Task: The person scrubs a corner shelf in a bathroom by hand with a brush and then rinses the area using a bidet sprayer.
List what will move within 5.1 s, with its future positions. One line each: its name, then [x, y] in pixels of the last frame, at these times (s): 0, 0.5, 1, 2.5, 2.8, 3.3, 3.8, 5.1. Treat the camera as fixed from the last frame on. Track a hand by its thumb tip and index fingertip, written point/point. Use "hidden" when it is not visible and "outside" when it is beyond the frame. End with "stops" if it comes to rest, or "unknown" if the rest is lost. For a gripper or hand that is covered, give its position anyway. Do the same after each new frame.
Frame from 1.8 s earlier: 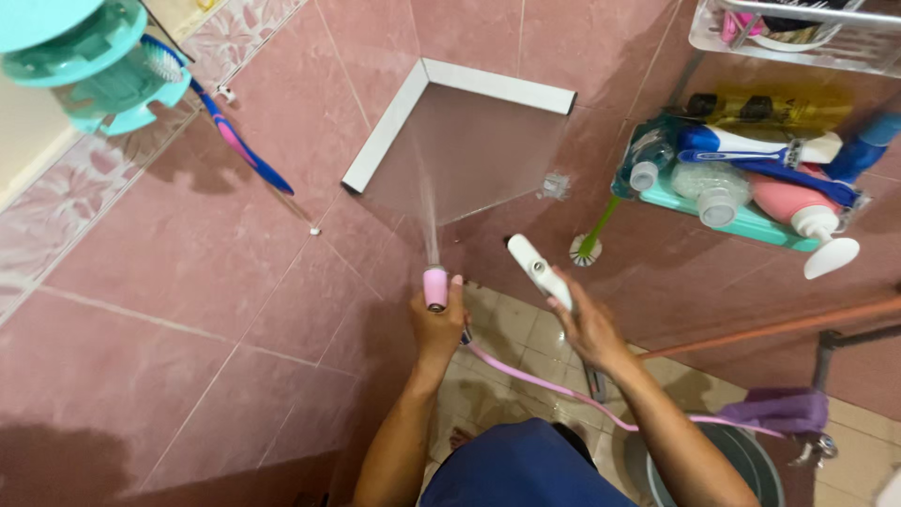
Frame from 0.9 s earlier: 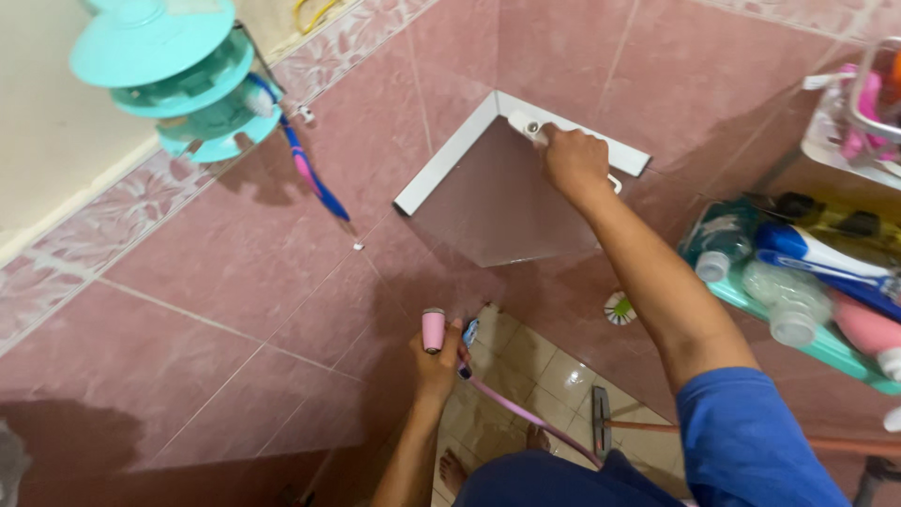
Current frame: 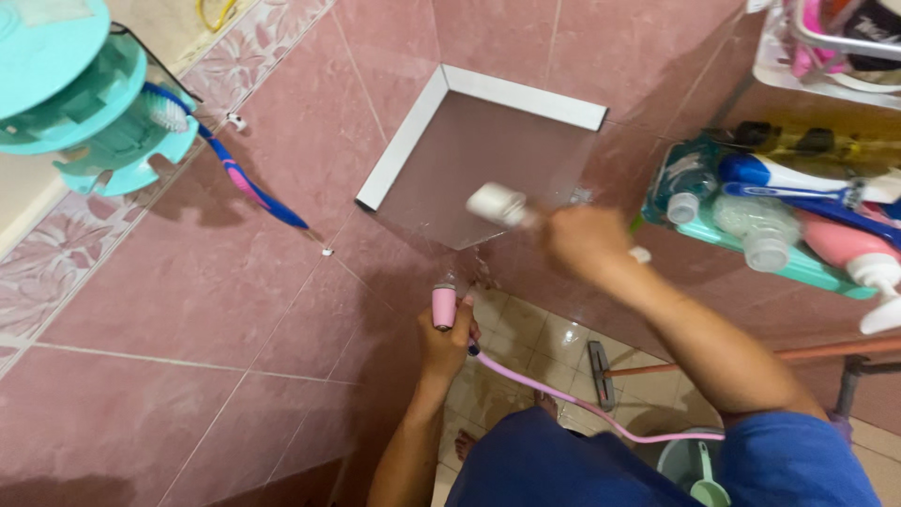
pink bidet sprayer with hose: [443, 307] [499, 281] [515, 259] [417, 308] [435, 303] [447, 300] [548, 206] [478, 208]
white scrub brush: [532, 218] [572, 211] [571, 131] [538, 169] [502, 241] [549, 212] [590, 206] [594, 221]
left hand: [469, 300]/[468, 314] [521, 284]/[519, 300] [536, 263]/[533, 275] [441, 301]/[444, 310] [458, 300]/[459, 306] [473, 295]/[471, 310] [587, 204]/[576, 220] [516, 190]/[517, 203]
right hand: [536, 236]/[549, 227] [568, 221]/[570, 193] [557, 151]/[572, 124] [534, 191]/[525, 167] [511, 260]/[498, 225] [562, 227]/[560, 215] [591, 231]/[608, 194] [596, 248]/[609, 207]

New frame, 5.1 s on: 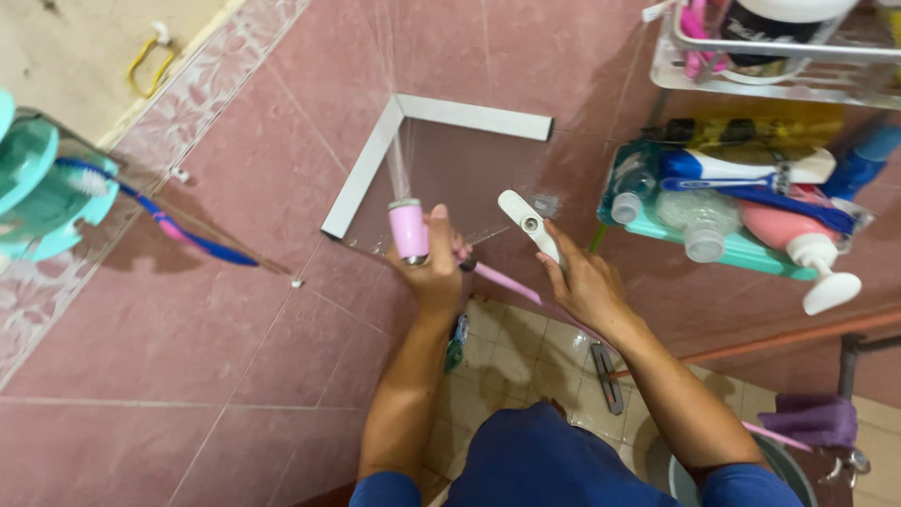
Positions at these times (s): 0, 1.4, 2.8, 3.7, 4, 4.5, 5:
pink bidet sprayer with hose: [408, 232] [404, 331] [418, 294] [431, 263] [374, 304] [370, 315] [363, 311]
white scrub brush: [536, 232] [483, 229] [521, 174] [484, 141] [407, 140] [425, 187] [442, 250]
left hand: [442, 213]/[445, 224] [419, 318]/[422, 336] [442, 287]/[439, 303] [452, 260]/[452, 273] [393, 291]/[397, 308] [390, 302]/[394, 318] [386, 300]/[387, 319]
right hand: [541, 258]/[549, 218] [487, 237]/[483, 209] [511, 187]/[516, 176] [477, 152]/[489, 129] [401, 148]/[408, 127] [422, 199]/[423, 186] [443, 259]/[445, 241]

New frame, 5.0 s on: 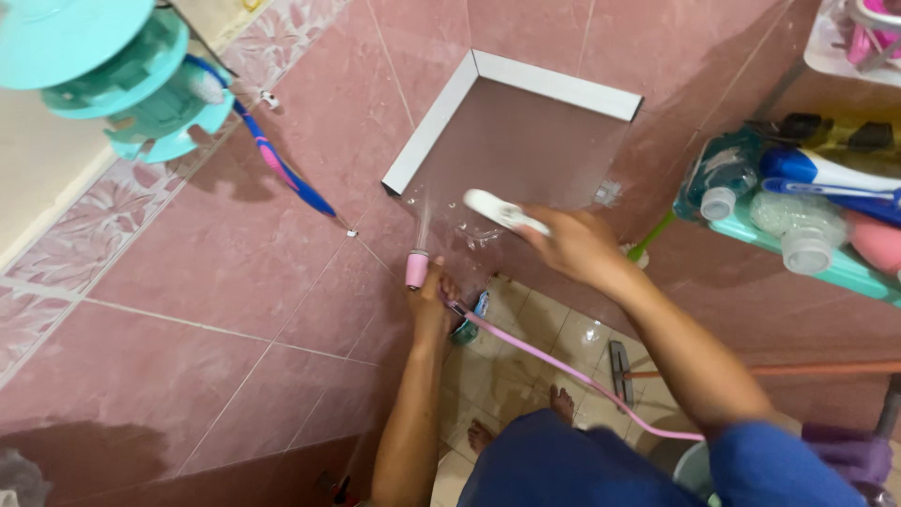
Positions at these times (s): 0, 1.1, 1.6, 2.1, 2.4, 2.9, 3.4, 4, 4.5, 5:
pink bidet sprayer with hose: [417, 270] [427, 253] [447, 273] [478, 256] [497, 247] [442, 234] [458, 218] [454, 228] [400, 261] [425, 268]
white scrub brush: [518, 220] [631, 279] [618, 280] [632, 283] [640, 283] [638, 288] [644, 286] [646, 288] [622, 292] [627, 299]
left hand: [441, 262]/[440, 282] [439, 254]/[441, 265] [459, 279]/[461, 287] [494, 260]/[492, 271] [512, 255]/[509, 264] [456, 233]/[458, 243] [468, 213]/[470, 233] [471, 229]/[467, 244] [413, 259]/[416, 264] [439, 271]/[442, 277]
right hand: [521, 230]/[521, 211] [639, 293]/[637, 273] [627, 294]/[625, 273] [641, 298]/[638, 277] [648, 298]/[645, 279] [647, 301]/[645, 282] [654, 304]/[652, 283] [656, 305]/[654, 284] [633, 307]/[632, 288] [637, 315]/[635, 295]

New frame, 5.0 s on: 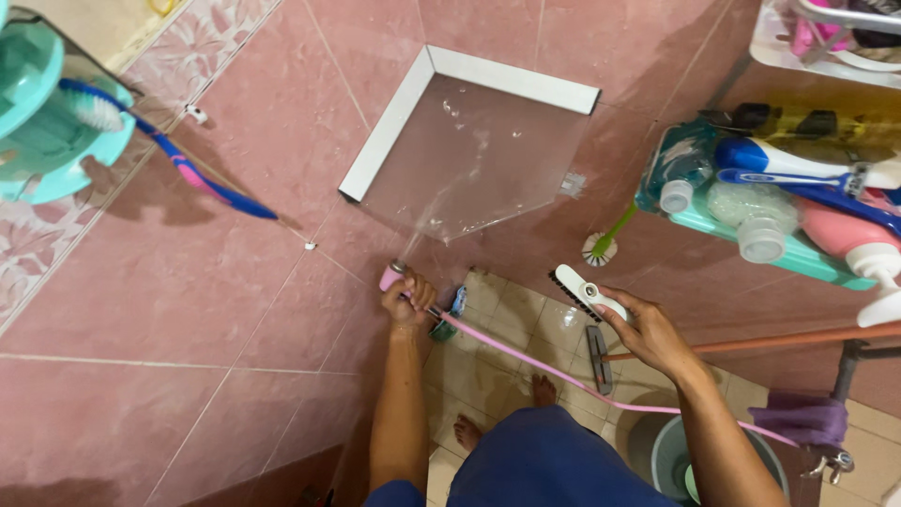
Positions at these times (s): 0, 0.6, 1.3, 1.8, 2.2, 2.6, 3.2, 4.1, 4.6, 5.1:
pink bidet sprayer with hose: [391, 277] [427, 280] [440, 275] [521, 271] [517, 271] [481, 284] [419, 285] [412, 273] [529, 152] [570, 188]
white scrub brush: [591, 296] [593, 300] [603, 297] [612, 248] [597, 243] [553, 172] [431, 206] [492, 122] [569, 202] [610, 219]
left hand: [406, 279]/[410, 285] [444, 286]/[445, 294] [460, 280]/[456, 291] [538, 269]/[531, 276] [530, 273]/[524, 279] [500, 286]/[502, 285] [439, 275]/[445, 290] [433, 261]/[436, 281] [561, 146]/[554, 168] [595, 185]/[589, 193]
right hand: [601, 311]/[599, 290] [602, 313]/[603, 294] [611, 313]/[610, 292] [611, 271]/[622, 244] [596, 265]/[607, 238] [548, 196]/[558, 181] [449, 202]/[448, 185] [479, 138]/[488, 127] [562, 215]/[573, 184] [611, 249]/[606, 222]

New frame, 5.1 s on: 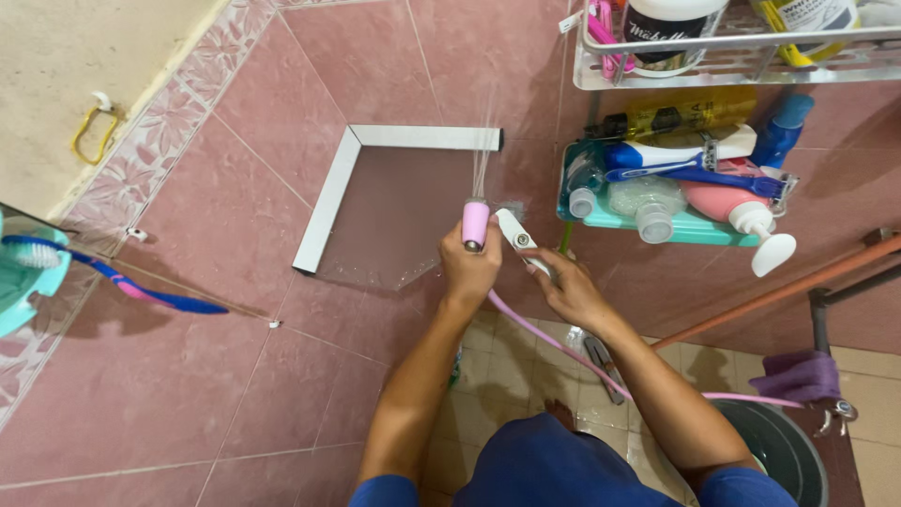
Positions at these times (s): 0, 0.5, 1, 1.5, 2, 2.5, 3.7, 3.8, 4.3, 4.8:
pink bidet sprayer with hose: [474, 225] [456, 192] [350, 320] [360, 399] [427, 445] [444, 462] [402, 437] [394, 431] [426, 296] [482, 248]
white scrub brush: [524, 244] [522, 236] [442, 298] [441, 349] [486, 409] [497, 433] [468, 367] [461, 356] [485, 282] [528, 257]
left hand: [493, 218]/[493, 226] [479, 172]/[482, 183] [365, 287]/[381, 300] [370, 364]/[392, 376] [438, 419]/[449, 428] [450, 438]/[459, 446] [407, 398]/[430, 412] [401, 391]/[424, 400] [439, 267]/[452, 281] [502, 223]/[510, 240]
right hand: [532, 269]/[522, 247] [502, 286]/[512, 243] [452, 329]/[444, 311] [458, 381]/[446, 366] [504, 441]/[494, 423] [517, 458]/[503, 445] [483, 400]/[473, 382] [477, 387]/[467, 370] [494, 314]/[488, 297] [530, 291]/[526, 272]

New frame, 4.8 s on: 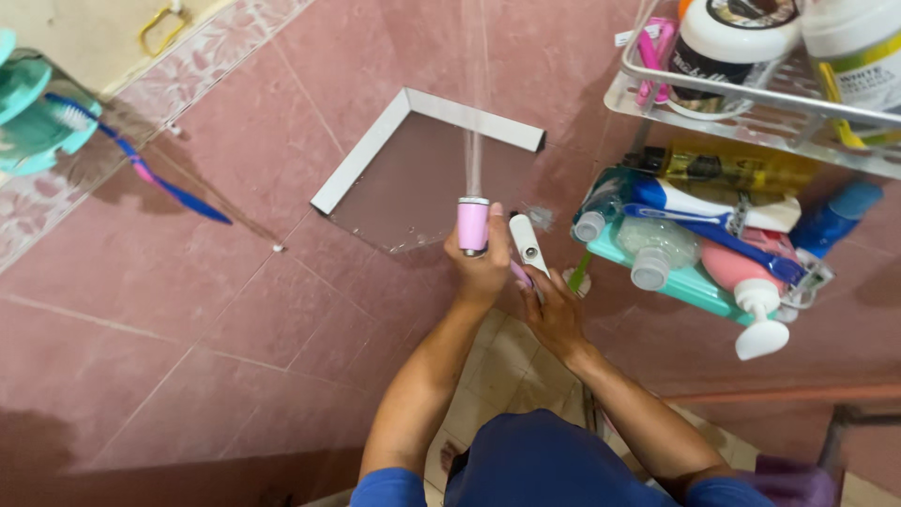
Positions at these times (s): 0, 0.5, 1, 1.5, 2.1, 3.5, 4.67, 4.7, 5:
pink bidet sprayer with hose: [473, 227] [497, 242] [451, 282] [354, 284] [386, 321] [670, 427] [364, 284] stops
white scrub brush: [529, 251] [543, 279] [495, 323] [432, 298] [435, 342] [709, 393] [402, 245] [402, 246] [482, 163]
left hand: [499, 208]/[502, 227] [523, 237]/[521, 248] [473, 276]/[474, 291] [376, 267]/[387, 288] [403, 306]/[408, 324] [673, 445]/[670, 409] [386, 283]/[381, 279] [387, 284]/[382, 277] [384, 279]/[364, 256]
right hand: [522, 284]/[524, 265] [525, 309]/[533, 292] [483, 351]/[490, 340] [429, 332]/[431, 315] [436, 369]/[435, 355] [664, 449]/[685, 415] [419, 246]/[429, 237] [415, 253]/[427, 243] [471, 178]/[482, 173]

